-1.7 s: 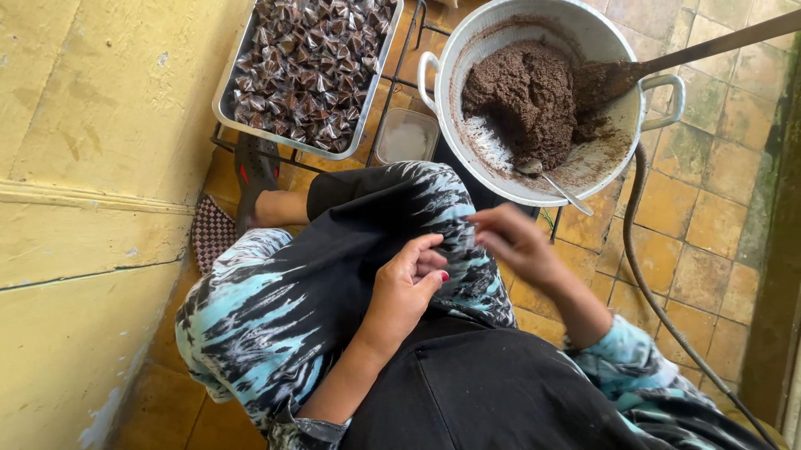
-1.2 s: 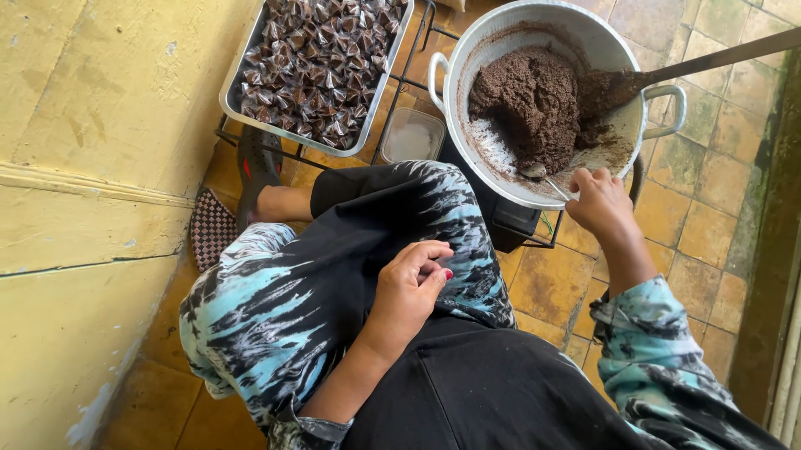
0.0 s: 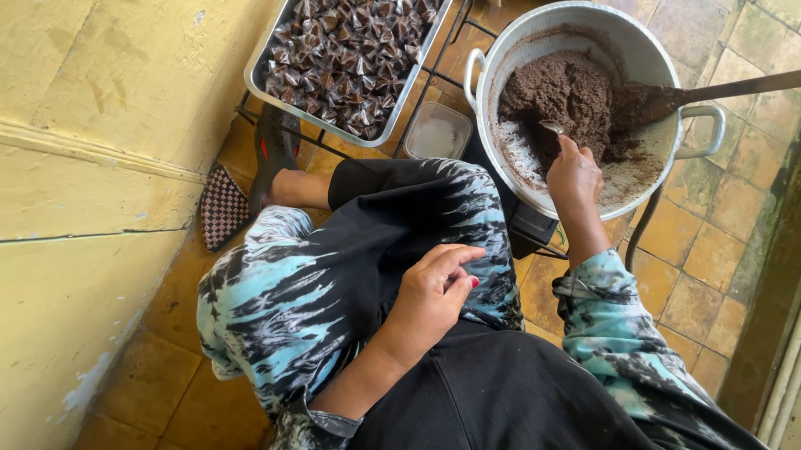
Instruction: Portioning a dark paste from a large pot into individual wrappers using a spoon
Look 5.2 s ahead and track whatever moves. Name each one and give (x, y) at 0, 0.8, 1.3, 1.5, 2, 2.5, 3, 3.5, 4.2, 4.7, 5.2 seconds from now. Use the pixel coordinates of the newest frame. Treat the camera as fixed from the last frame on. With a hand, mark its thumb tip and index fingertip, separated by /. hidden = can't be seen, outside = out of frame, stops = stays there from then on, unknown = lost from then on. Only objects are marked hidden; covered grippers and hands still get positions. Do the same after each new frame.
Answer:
metal spoon: (559, 136) (551, 140) (549, 148) (549, 149) (552, 154) (545, 166) (546, 165) (541, 163) (497, 233) (489, 230) (486, 237)
left hand: (472, 274)/(484, 250) (472, 274)/(485, 253) (473, 273)/(484, 253) (471, 274)/(483, 255) (473, 278)/(487, 257) (474, 277)/(487, 256) (475, 277)/(488, 255) (471, 269)/(478, 257) (459, 254)/(464, 226) (459, 248)/(449, 215) (462, 251)/(444, 211)
right hand: (567, 155)/(564, 141) (563, 161)/(559, 147) (565, 164)/(559, 149) (562, 168)/(561, 154) (566, 172)/(561, 159) (562, 177)/(552, 164) (559, 177)/(552, 169) (562, 188)/(550, 171) (518, 257)/(498, 230) (510, 249)/(493, 226) (508, 260)/(495, 238)

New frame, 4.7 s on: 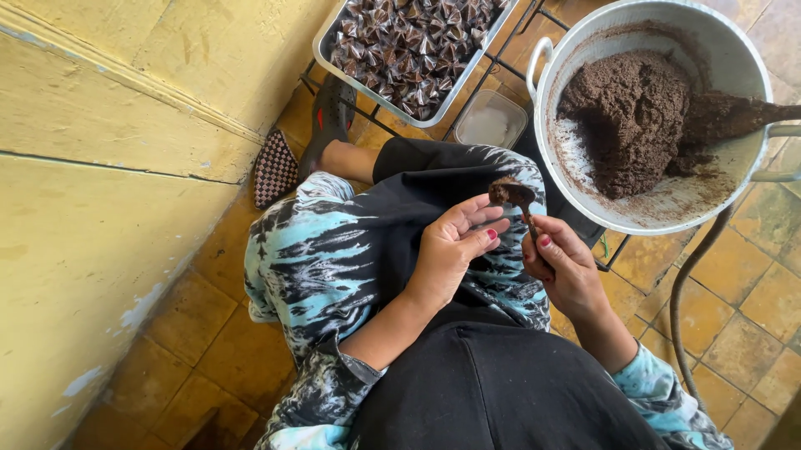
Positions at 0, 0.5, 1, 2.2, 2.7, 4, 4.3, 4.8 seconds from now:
metal spoon: (528, 217) (523, 225) (523, 240) (578, 188) (626, 214) stops
clear plastic wrapper for a paste sweet: (486, 212) (493, 214) (491, 220) (487, 218) (493, 220) (503, 239) stops
left hand: (494, 231)/(489, 197) (497, 234)/(485, 192) (490, 234)/(478, 194) (482, 235)/(477, 198) (479, 238)/(472, 187) (483, 227)/(492, 222) (505, 251)/(504, 222) (507, 251)/(508, 228)
right hand: (546, 241)/(533, 215) (542, 253)/(533, 229) (535, 260)/(531, 238) (590, 234)/(586, 210) (559, 217)/(550, 201) (527, 244)/(506, 220) (526, 249)/(514, 221) (530, 265)/(533, 239)

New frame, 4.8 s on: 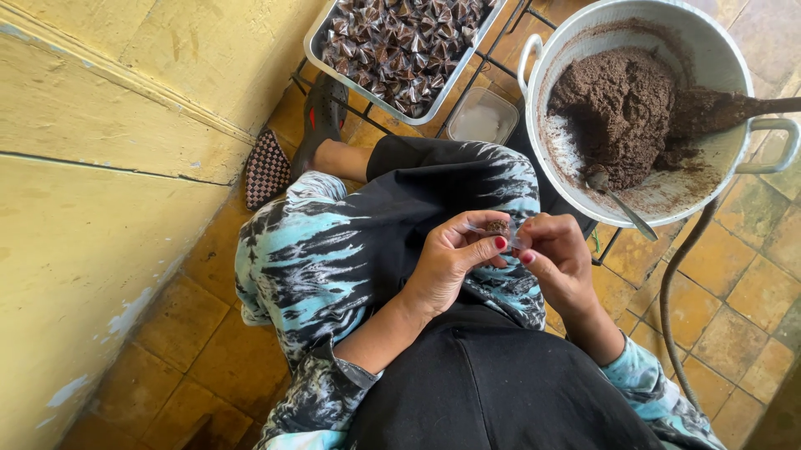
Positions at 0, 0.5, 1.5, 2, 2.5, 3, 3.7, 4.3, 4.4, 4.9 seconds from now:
left hand: (504, 240)/(504, 218) (484, 219)/(509, 222) (510, 249)/(513, 224) (505, 243)/(506, 221) (505, 244)/(507, 226) (510, 251)/(511, 230) (507, 243)/(504, 217) (477, 217)/(497, 210) (482, 220)/(494, 209) (492, 228)/(497, 223)
right hand: (526, 254)/(529, 228) (529, 230)/(525, 230) (529, 221)/(522, 201) (515, 240)/(502, 219) (522, 241)/(490, 212) (528, 242)/(487, 211) (521, 232)/(510, 198) (502, 232)/(505, 223) (507, 230)/(506, 225) (514, 234)/(513, 218)

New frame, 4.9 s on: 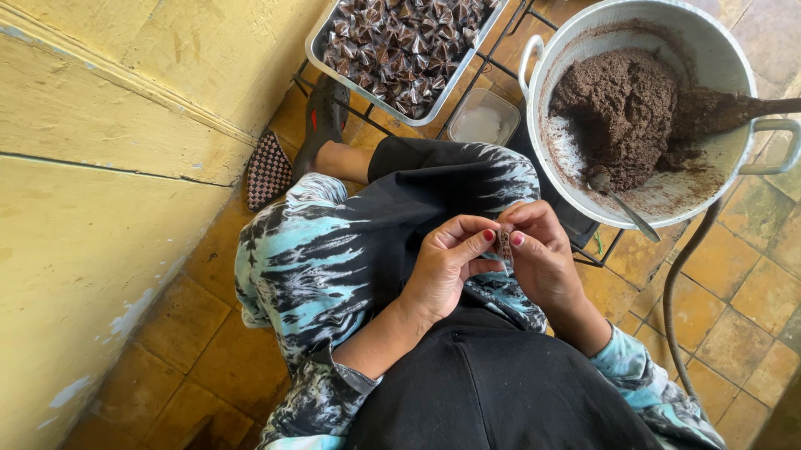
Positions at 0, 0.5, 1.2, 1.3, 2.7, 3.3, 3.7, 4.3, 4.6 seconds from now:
clear plastic wrapper for a paste sweet: (504, 241) (495, 239) (495, 234) stops
left hand: (492, 230)/(497, 225) (486, 223)/(491, 219) (483, 225)/(489, 212) (485, 226)/(489, 212) (484, 228)/(490, 217) (484, 226)/(489, 217) (484, 225)/(480, 204) (484, 229)/(487, 213) (486, 231)/(485, 217)
right hand: (514, 236)/(513, 221) (502, 245)/(507, 220) (503, 245)/(503, 217) (504, 245)/(502, 217) (504, 233)/(502, 211) (508, 227)/(502, 218) (513, 219)/(497, 221) (508, 229)/(503, 225) (500, 234)/(500, 225)

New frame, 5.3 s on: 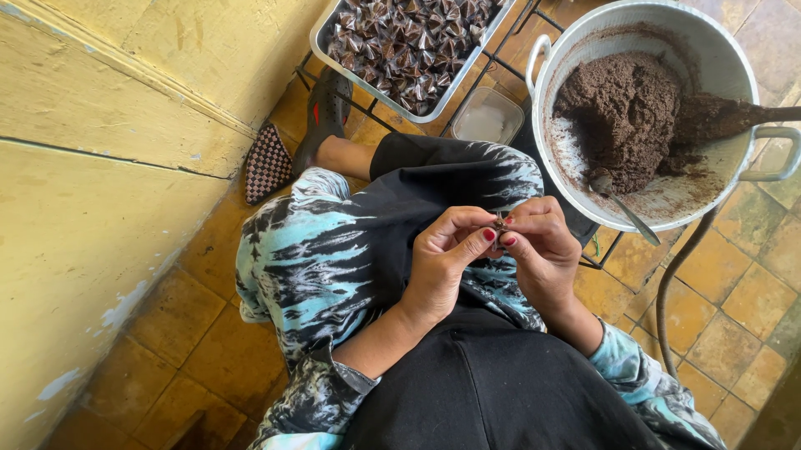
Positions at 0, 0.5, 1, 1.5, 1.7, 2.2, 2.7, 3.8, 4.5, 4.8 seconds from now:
clear plastic wrapper for a paste sweet: (498, 233) (503, 234) (501, 241) (499, 234) (482, 215) hidden hidden hidden hidden hidden
left hand: (491, 231)/(493, 220) (494, 231)/(496, 219) (496, 236)/(497, 225) (496, 234)/(489, 213) (455, 216)/(448, 192) (450, 212)/(454, 202) (464, 226)/(478, 212) (423, 237)/(441, 243) (439, 231)/(457, 237) (440, 232)/(454, 235)
right hand: (504, 234)/(508, 223) (514, 232)/(512, 218) (508, 244)/(506, 230) (508, 236)/(505, 226) (501, 209)/(489, 204) (452, 67)/(448, 63) (492, 106)/(483, 99) (475, 139)/(471, 108) (494, 119)/(477, 100) (504, 111)/(501, 101)

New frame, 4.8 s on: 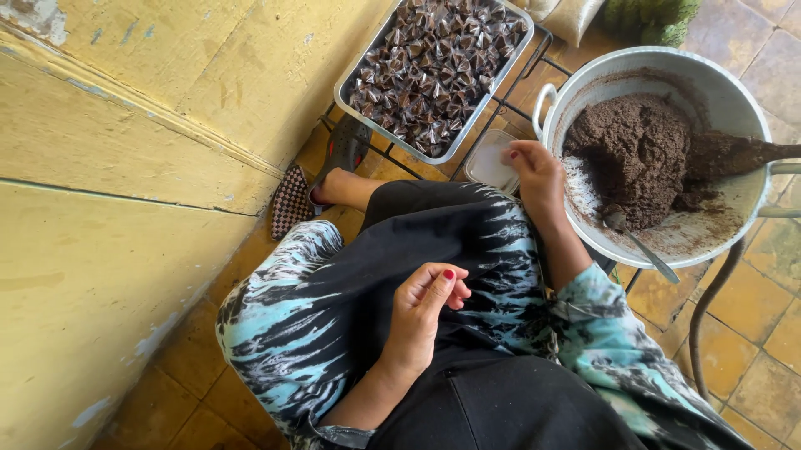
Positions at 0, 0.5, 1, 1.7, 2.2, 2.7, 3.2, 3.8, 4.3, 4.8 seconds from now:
metal spoon: (638, 244) (638, 244) (638, 244) (638, 244) (647, 250) (641, 187) (607, 169) (614, 168) (613, 180) (600, 194)
clear plastic wrapper square: (496, 166) (485, 217) (529, 279) (493, 252) (469, 260) (406, 245) (404, 245) (412, 245) (414, 232) (429, 234)
left hand: (451, 274)/(465, 276) (472, 262)/(426, 224) (533, 316)/(513, 253) (484, 256)/(489, 246) (456, 262)/(460, 247) (392, 252)/(398, 241) (389, 250)/(398, 239) (398, 248)/(406, 238) (404, 253)/(384, 213) (413, 247)/(425, 236)
right hand: (513, 156)/(510, 146) (514, 200)/(510, 188) (542, 262)/(545, 266) (507, 288)/(523, 272) (669, 285)/(665, 272) (658, 200)/(644, 187) (616, 192)/(611, 170) (631, 198)/(624, 175) (631, 196)/(615, 186) (615, 209)/(604, 200)

